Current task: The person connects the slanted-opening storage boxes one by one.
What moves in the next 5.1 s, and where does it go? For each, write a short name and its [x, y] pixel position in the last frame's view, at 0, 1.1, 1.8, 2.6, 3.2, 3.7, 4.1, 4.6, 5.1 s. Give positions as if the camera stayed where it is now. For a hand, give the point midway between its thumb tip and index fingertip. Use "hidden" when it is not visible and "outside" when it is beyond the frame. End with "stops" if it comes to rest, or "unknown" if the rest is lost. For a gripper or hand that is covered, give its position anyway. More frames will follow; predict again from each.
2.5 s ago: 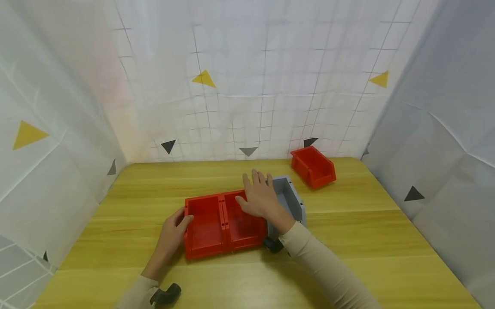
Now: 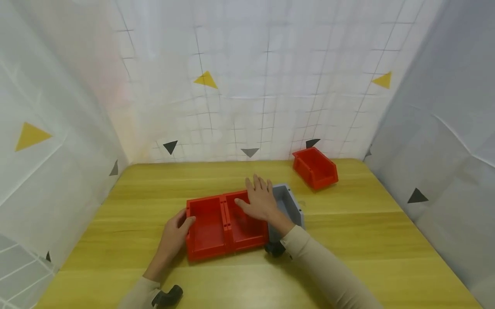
joined pair of red storage boxes: [227, 224] [222, 223] [221, 223] [217, 221] stops
gray storage box: [284, 211] [276, 214] [276, 214] [273, 215] stops
red storage box: [315, 168] [313, 168] [313, 175] [314, 177] [313, 192] [311, 197] [309, 200] stops
left hand: [199, 212] [195, 210] [194, 209] [190, 206] stops
right hand: [246, 189] [320, 159] [330, 170] [330, 167] [327, 178] [324, 182] [322, 185] [322, 189] [322, 190]

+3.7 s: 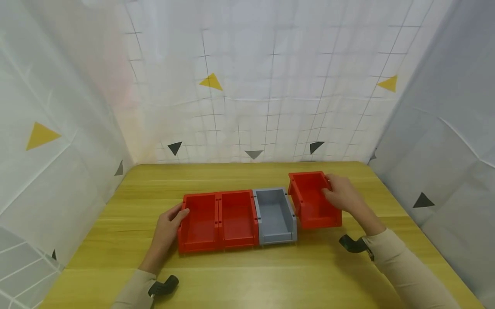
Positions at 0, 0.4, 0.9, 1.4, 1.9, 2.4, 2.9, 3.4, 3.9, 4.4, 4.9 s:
right hand: [329, 185] [327, 188] [327, 192] [326, 193] [327, 193] [328, 195] [328, 196] [327, 196] [327, 196] [327, 196] [305, 175]

